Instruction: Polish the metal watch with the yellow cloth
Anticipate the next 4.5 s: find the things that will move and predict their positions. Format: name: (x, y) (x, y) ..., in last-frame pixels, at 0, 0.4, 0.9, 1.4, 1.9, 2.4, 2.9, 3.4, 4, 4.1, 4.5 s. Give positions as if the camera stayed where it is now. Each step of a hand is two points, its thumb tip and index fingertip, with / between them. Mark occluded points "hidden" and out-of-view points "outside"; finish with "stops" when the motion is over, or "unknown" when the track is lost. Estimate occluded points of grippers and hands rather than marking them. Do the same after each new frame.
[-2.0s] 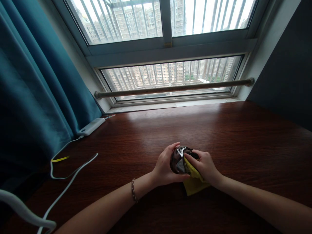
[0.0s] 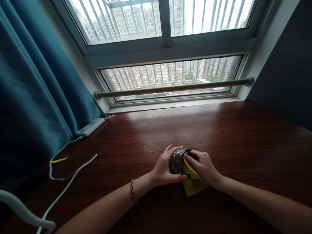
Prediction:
left hand: (186, 180)/(183, 149) (185, 180)/(183, 150) (186, 180)/(182, 149) (185, 181)/(183, 149) (185, 182)/(188, 151) (182, 175)/(186, 149) (186, 175)/(179, 145) (182, 174)/(185, 149) (188, 185)/(184, 150) stops

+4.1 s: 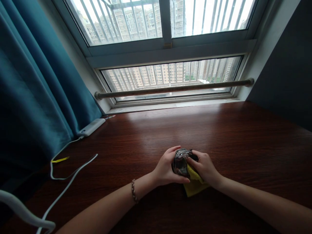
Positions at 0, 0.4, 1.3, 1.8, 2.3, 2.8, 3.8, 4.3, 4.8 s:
left hand: (188, 186)/(186, 154) (188, 186)/(183, 145) (185, 172)/(185, 151) (184, 174)/(183, 151) (188, 187)/(181, 145) (186, 178)/(178, 147) (189, 179)/(180, 145) (186, 185)/(183, 148) (181, 168)/(185, 154)

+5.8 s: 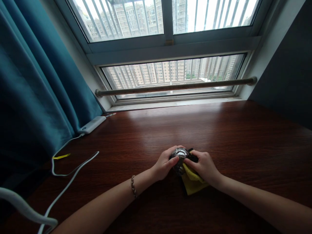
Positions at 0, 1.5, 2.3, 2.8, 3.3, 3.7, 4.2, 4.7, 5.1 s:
shiny faceted round piece (metal watch): (180, 160) (175, 156) (178, 160) (177, 160) (178, 160) (179, 162) (178, 160) (174, 161) (173, 163)
yellow cloth with black trim: (193, 179) (188, 165) (190, 165) (189, 168) (190, 165) (191, 163) (189, 169) (188, 162) (189, 162)
left hand: (179, 155)/(185, 149) (170, 143)/(185, 150) (174, 146)/(187, 151) (173, 145)/(186, 152) (174, 146)/(186, 151) (176, 150)/(184, 154) (174, 147)/(183, 150) (174, 144)/(185, 157) (175, 145)/(190, 160)
right hand: (183, 158)/(187, 161) (187, 158)/(187, 148) (175, 179)/(182, 164) (185, 178)/(177, 168) (175, 179)/(179, 163) (178, 182)/(182, 176) (184, 172)/(183, 172) (182, 195)/(181, 171) (184, 199)/(172, 167)

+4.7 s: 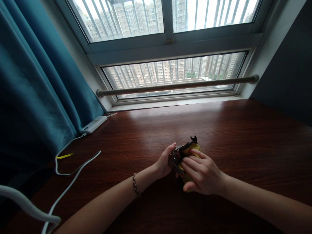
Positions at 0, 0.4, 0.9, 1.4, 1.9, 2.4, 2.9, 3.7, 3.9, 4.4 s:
shiny faceted round piece (metal watch): (176, 161) (175, 162) (177, 164) (175, 162) (177, 162) (181, 164) (176, 158) (178, 150) (179, 152) (176, 150)
yellow cloth with black trim: (190, 161) (191, 161) (193, 164) (192, 160) (190, 160) (200, 164) (191, 160) (193, 165) (194, 166) (192, 168)
left hand: (176, 143)/(187, 156) (177, 144)/(191, 159) (178, 146)/(193, 163) (175, 143)/(184, 164) (177, 145)/(188, 164) (177, 146)/(188, 165) (172, 142)/(185, 158) (183, 159)/(178, 139) (188, 166)/(177, 140) (182, 157)/(174, 141)
right hand: (185, 194)/(183, 170) (187, 198)/(174, 166) (189, 179)/(190, 176) (185, 183)/(177, 160) (185, 176)/(190, 173) (211, 134)/(204, 144) (183, 175)/(180, 148) (190, 158)/(185, 144) (191, 155)/(185, 145) (186, 161)/(182, 155)

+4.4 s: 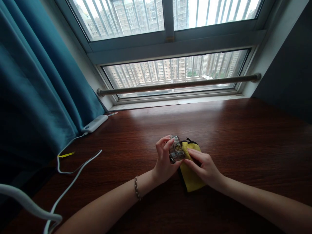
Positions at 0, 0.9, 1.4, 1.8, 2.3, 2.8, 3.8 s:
shiny faceted round piece (metal watch): (176, 150) (178, 152) (176, 148) (170, 144) (176, 149) (177, 152) (175, 148)
left hand: (183, 157)/(174, 141) (188, 164)/(175, 140) (186, 161)/(173, 138) (170, 142)/(170, 139) (186, 162)/(174, 140) (187, 168)/(174, 140) (183, 158)/(172, 142)
right hand: (186, 160)/(183, 154) (187, 159)/(187, 155) (190, 155)/(188, 153) (189, 154)/(189, 156) (191, 166)/(181, 153) (194, 157)/(188, 144) (195, 161)/(184, 153)

